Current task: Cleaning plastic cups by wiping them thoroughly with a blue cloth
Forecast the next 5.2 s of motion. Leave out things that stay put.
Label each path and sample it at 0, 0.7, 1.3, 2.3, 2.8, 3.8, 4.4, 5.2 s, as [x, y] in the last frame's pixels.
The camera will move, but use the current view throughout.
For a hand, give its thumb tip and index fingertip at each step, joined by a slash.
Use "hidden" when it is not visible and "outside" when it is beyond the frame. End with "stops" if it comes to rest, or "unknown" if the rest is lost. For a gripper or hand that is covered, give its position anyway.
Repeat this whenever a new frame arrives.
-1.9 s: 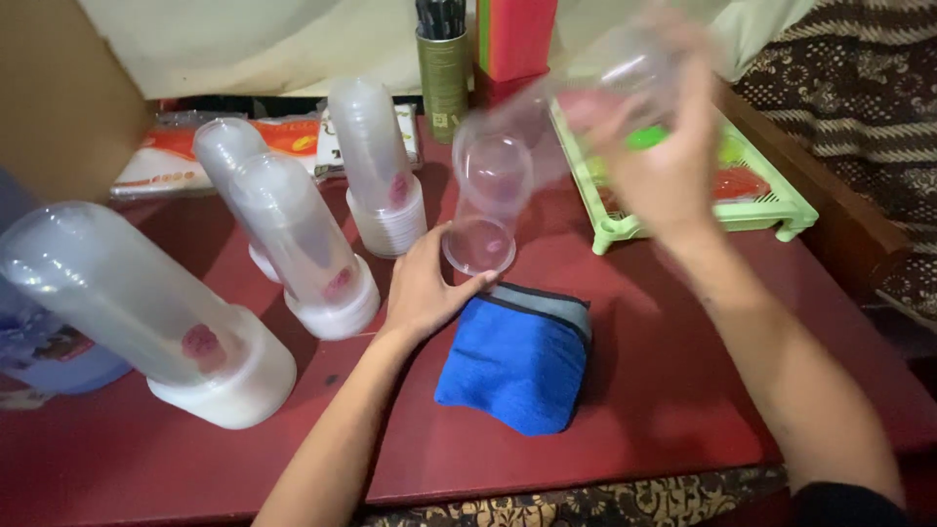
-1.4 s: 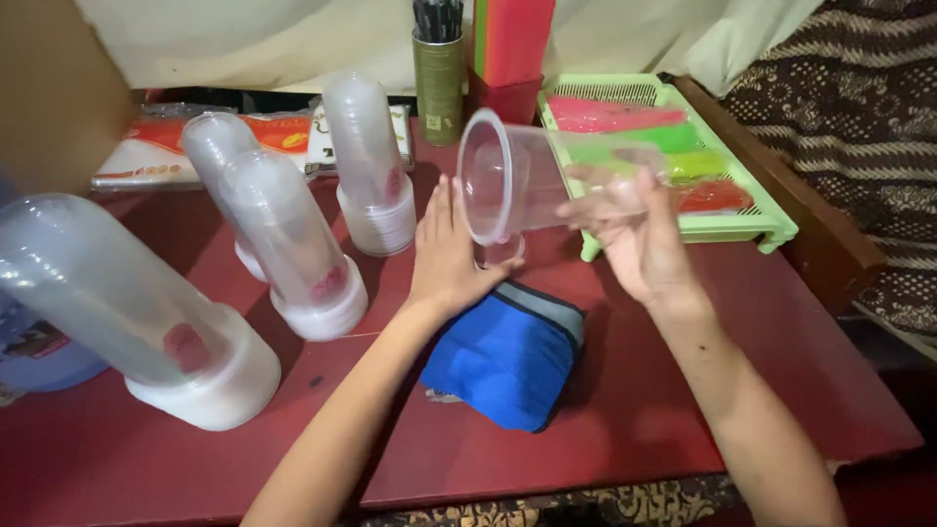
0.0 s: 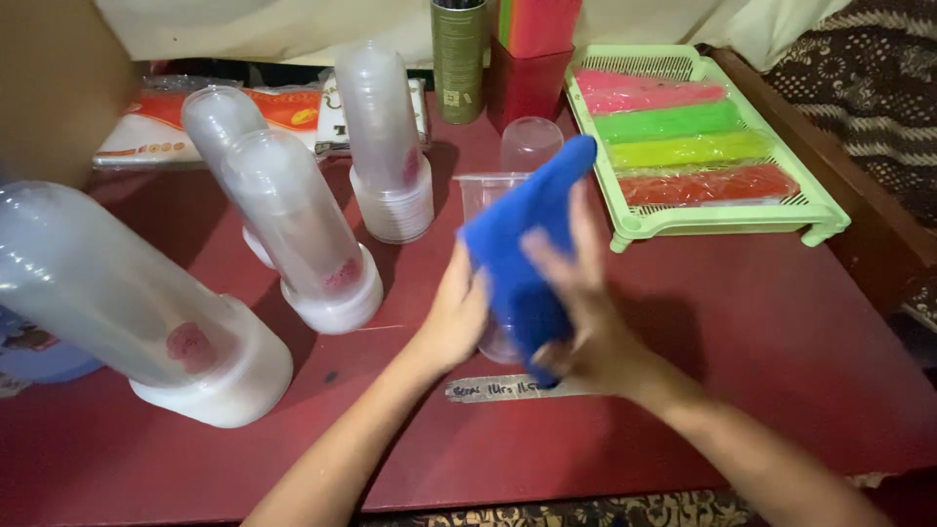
clear plastic cup: [498, 263] [500, 245] [520, 267] [534, 289] [533, 288] [528, 280] [527, 275] [523, 257]
blue cloth: [530, 256] [514, 278] [561, 275] [563, 298] [562, 297] [560, 302] [561, 301] [551, 299]
left hand: [503, 253]/[488, 208] [488, 237]/[489, 209] [502, 255]/[505, 234] [547, 301]/[499, 237] [547, 303]/[497, 237] [509, 271]/[490, 219] [493, 257]/[487, 214] [512, 264]/[482, 209]
right hand: [581, 298]/[585, 213] [526, 314]/[510, 250] [578, 264]/[560, 191] [579, 246]/[562, 221] [579, 245]/[558, 223] [559, 241]/[551, 216] [562, 245]/[555, 215] [561, 259]/[564, 214]

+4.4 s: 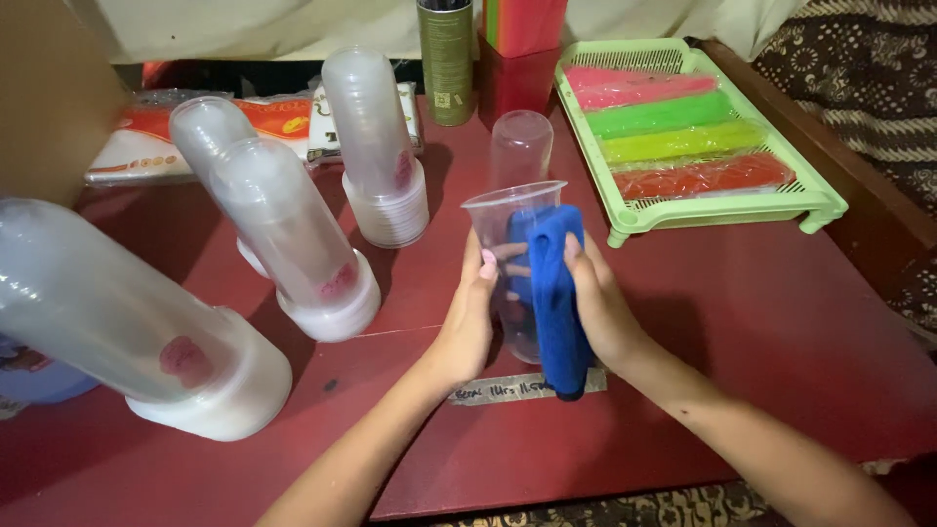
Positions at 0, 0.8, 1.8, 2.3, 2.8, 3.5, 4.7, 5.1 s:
clear plastic cup: [523, 271] [518, 254] [511, 252] [524, 245] [515, 250] [519, 247] [512, 243] [506, 246]
blue cloth: [558, 296] [547, 294] [537, 296] [553, 289] [549, 290] [552, 286] [540, 296] [535, 295]
left hand: [488, 254]/[480, 212] [507, 261]/[475, 208] [519, 268]/[505, 227] [512, 259]/[502, 213] [529, 274]/[514, 229] [523, 273]/[520, 236] [502, 259]/[498, 214] [464, 243]/[488, 203]
right hand: [556, 239]/[548, 210] [556, 253]/[557, 208] [545, 274]/[565, 209] [565, 245]/[575, 195] [557, 256]/[571, 198] [563, 253]/[582, 194] [553, 268]/[560, 205] [546, 269]/[554, 205]

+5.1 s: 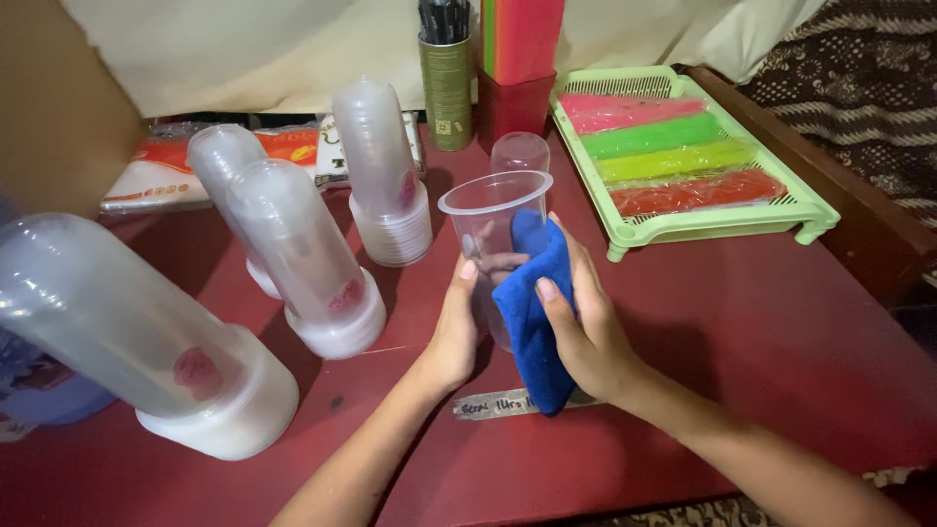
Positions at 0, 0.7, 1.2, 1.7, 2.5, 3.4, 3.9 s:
clear plastic cup: [507, 261] [488, 251] [487, 250] [506, 270] [521, 274] stops
blue cloth: [536, 307] [516, 323] [508, 320] [520, 307] [532, 299] [538, 303] [535, 310]
left hand: [465, 259]/[488, 221] [436, 232]/[513, 242] [454, 241]/[469, 226] [480, 229]/[508, 227] [476, 255]/[498, 227] [484, 256]/[490, 218] [489, 261]/[500, 237]
right hand: [546, 281]/[551, 219] [513, 323]/[525, 245] [494, 353]/[489, 276] [495, 347]/[479, 278] [494, 341]/[474, 280] [500, 341]/[476, 283] [501, 354]/[474, 295]

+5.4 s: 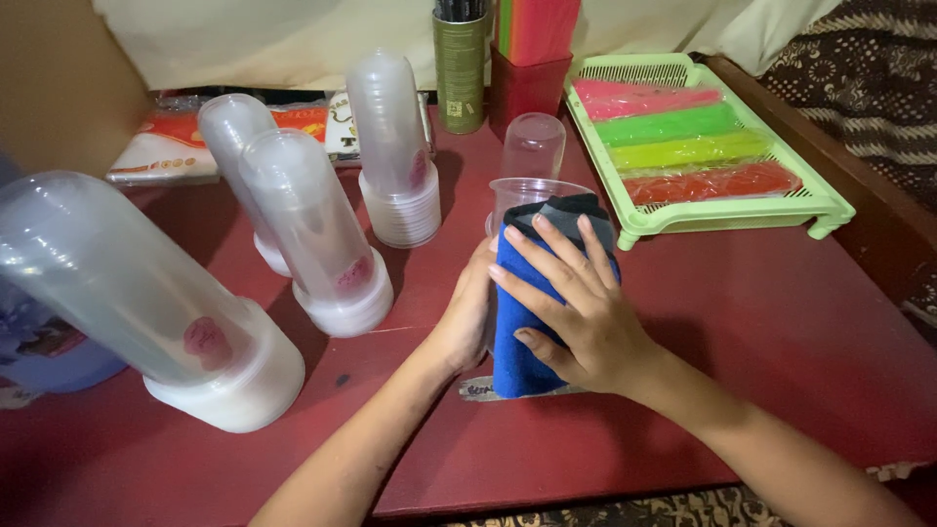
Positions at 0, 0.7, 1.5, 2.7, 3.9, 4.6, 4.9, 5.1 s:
blue cloth: [549, 296] [550, 294] [550, 294] [552, 295] [644, 238] [603, 273] [593, 271] [587, 271]
left hand: [504, 237]/[520, 225] [489, 233]/[504, 222] [496, 236]/[510, 221] [503, 242]/[519, 224] [484, 229]/[505, 198] [565, 307]/[567, 243] [556, 299]/[554, 234] [548, 295]/[540, 222]
right hand: [515, 332]/[490, 273] [515, 329]/[492, 268] [513, 331]/[490, 271] [514, 329]/[491, 268] [721, 213]/[711, 159] [612, 261]/[583, 174] [595, 266]/[590, 177] [588, 277]/[590, 193]

